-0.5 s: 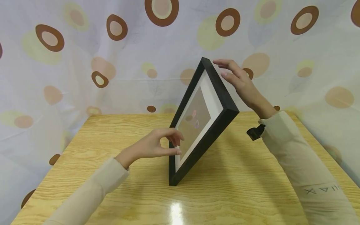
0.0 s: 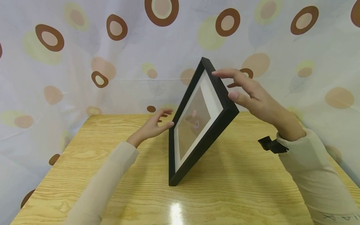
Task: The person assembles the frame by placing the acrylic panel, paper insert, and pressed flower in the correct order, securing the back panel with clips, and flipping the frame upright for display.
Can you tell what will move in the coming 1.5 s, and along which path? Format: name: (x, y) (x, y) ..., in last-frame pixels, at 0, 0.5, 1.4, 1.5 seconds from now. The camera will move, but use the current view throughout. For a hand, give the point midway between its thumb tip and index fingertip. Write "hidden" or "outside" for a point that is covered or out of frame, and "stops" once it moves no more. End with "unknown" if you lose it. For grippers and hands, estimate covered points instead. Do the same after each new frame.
right hand: (223, 83) (219, 94) (230, 91) (234, 90)

